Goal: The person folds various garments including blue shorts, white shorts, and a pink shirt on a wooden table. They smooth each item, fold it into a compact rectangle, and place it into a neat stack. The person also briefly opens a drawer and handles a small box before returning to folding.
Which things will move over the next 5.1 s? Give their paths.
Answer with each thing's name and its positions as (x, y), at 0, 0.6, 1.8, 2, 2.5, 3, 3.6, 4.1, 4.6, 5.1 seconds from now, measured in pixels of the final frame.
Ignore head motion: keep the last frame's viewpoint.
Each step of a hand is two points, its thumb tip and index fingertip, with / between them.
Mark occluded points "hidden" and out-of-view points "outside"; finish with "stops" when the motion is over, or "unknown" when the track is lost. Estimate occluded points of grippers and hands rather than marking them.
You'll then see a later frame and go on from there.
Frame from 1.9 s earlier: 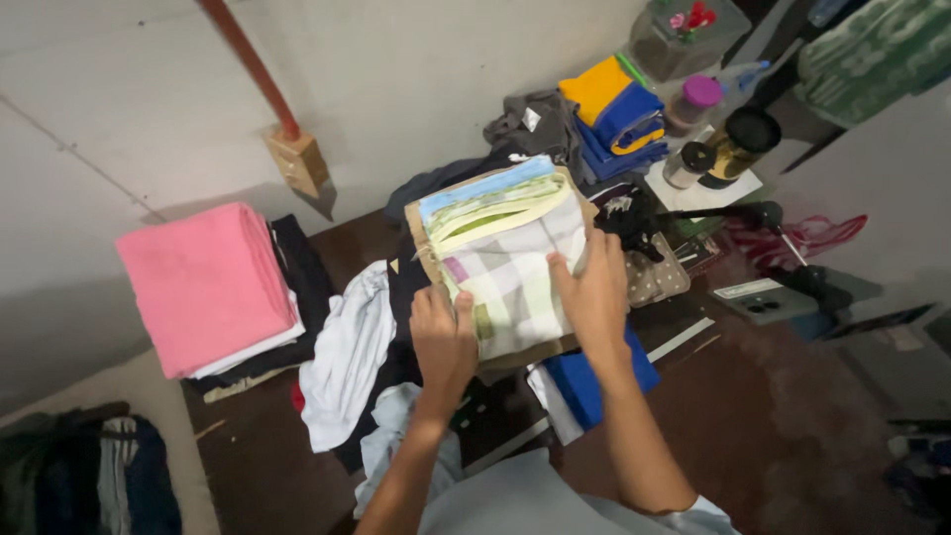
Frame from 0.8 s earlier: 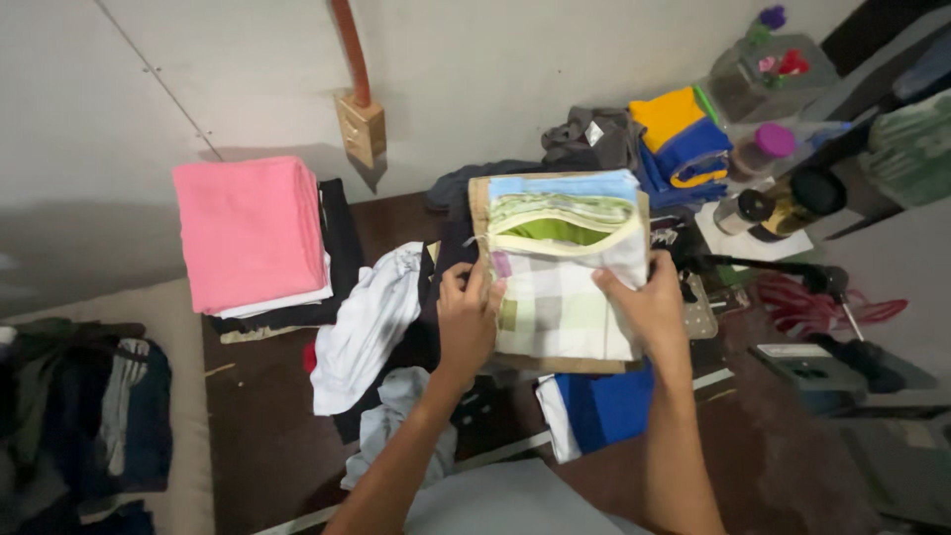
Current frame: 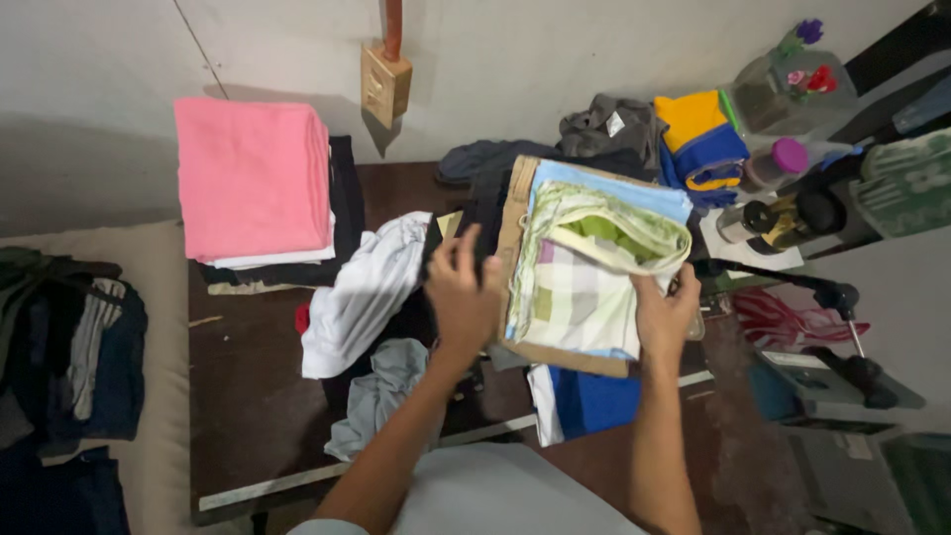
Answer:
stack of folded clothes with a checked cloth on top: (591, 270) (538, 267) (588, 260) (585, 266) (539, 241) (535, 242) (482, 284) (555, 231) (575, 212) (571, 216)
left hand: (496, 262)/(471, 228) (473, 274)/(440, 252) (489, 262)/(464, 250) (504, 269)/(465, 243) (492, 246)/(454, 241) (488, 241)/(453, 242) (436, 284)/(409, 281) (501, 232)/(468, 223) (528, 215)/(497, 208) (511, 191)/(497, 172)
right hand: (635, 270)/(660, 260) (580, 296)/(584, 272) (653, 254)/(638, 236) (643, 252)/(642, 238) (591, 212)/(603, 199) (583, 219)/(629, 207) (521, 284)/(571, 247) (601, 222)/(657, 204) (621, 172)/(640, 148) (636, 196)/(631, 187)

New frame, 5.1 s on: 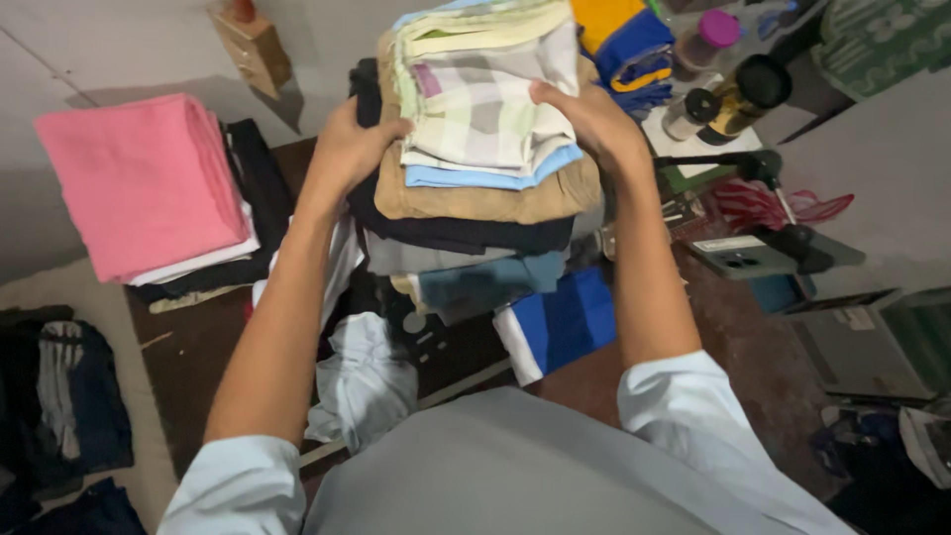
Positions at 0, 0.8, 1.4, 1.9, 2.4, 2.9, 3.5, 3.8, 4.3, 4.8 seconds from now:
stack of folded clothes with a checked cloth on top: (481, 134) (485, 159) (467, 196) (456, 195) (466, 193) (475, 184) (459, 161) (455, 158) (476, 157) (485, 150)
left hand: (404, 123)/(389, 108) (429, 169)/(371, 168) (414, 209)/(390, 197) (393, 208)/(385, 217) (412, 198)/(398, 197) (416, 189)/(413, 198) (390, 173)/(402, 178) (391, 181)/(405, 187) (419, 188)/(411, 207) (437, 190)/(360, 208)
right hand: (540, 89)/(539, 86) (523, 144)/(565, 109) (513, 187)/(579, 163) (503, 188)/(544, 203) (518, 178)/(548, 178) (525, 162)/(531, 169) (491, 98)/(520, 104) (484, 114)/(510, 115) (520, 110)/(515, 117) (528, 103)/(517, 107)

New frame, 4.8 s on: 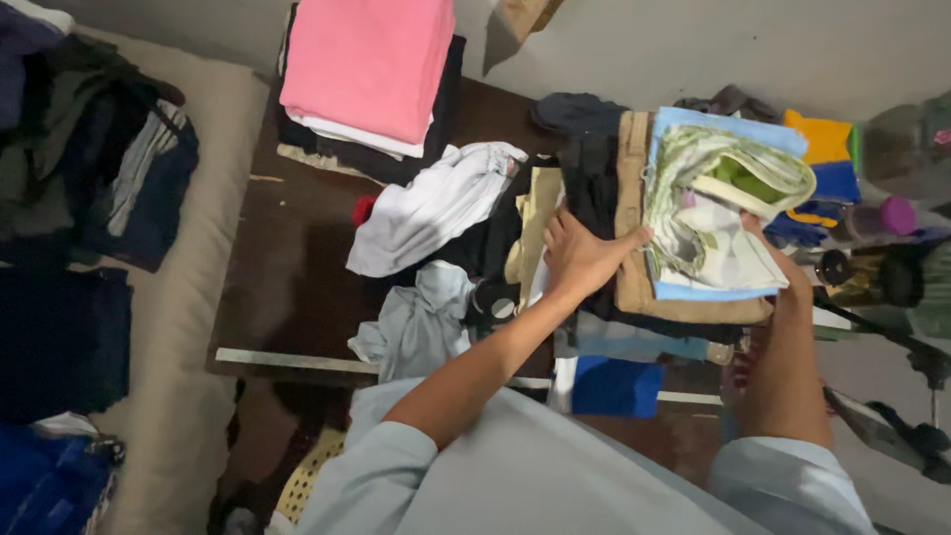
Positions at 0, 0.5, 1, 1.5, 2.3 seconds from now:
stack of folded clothes with a checked cloth on top: (687, 226) (672, 235) (632, 230) (681, 242) (641, 261)
left hand: (648, 235)/(558, 208) (539, 212)/(516, 213) (520, 188)/(499, 182) (683, 291)/(704, 222) (662, 241)/(662, 201)
right hand: (743, 210)/(722, 208) (746, 219)/(733, 214) (706, 220)/(689, 234) (764, 355)/(754, 342) (633, 349)/(636, 345)

